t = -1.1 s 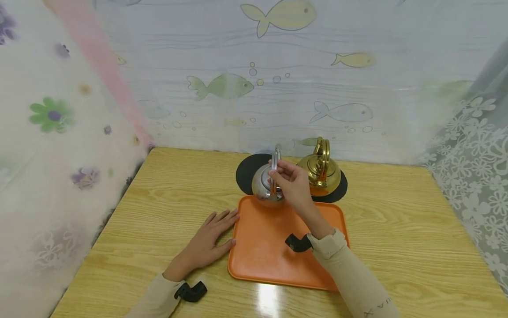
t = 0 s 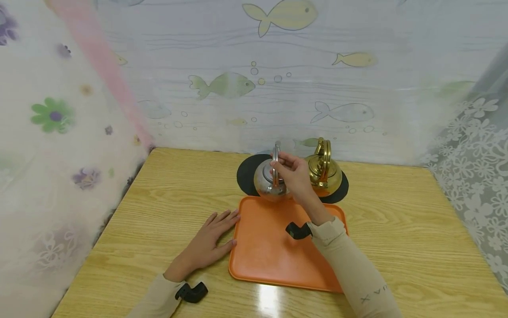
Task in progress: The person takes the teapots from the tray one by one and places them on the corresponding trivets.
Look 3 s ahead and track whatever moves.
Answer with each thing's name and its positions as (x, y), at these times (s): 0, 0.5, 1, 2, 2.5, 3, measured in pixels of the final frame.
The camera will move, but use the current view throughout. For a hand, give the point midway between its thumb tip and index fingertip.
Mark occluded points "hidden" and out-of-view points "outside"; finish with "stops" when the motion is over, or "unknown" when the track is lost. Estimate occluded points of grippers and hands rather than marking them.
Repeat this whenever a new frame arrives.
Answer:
right hand: (271, 157) (269, 156) (268, 153) (261, 148) (265, 147) (266, 148)

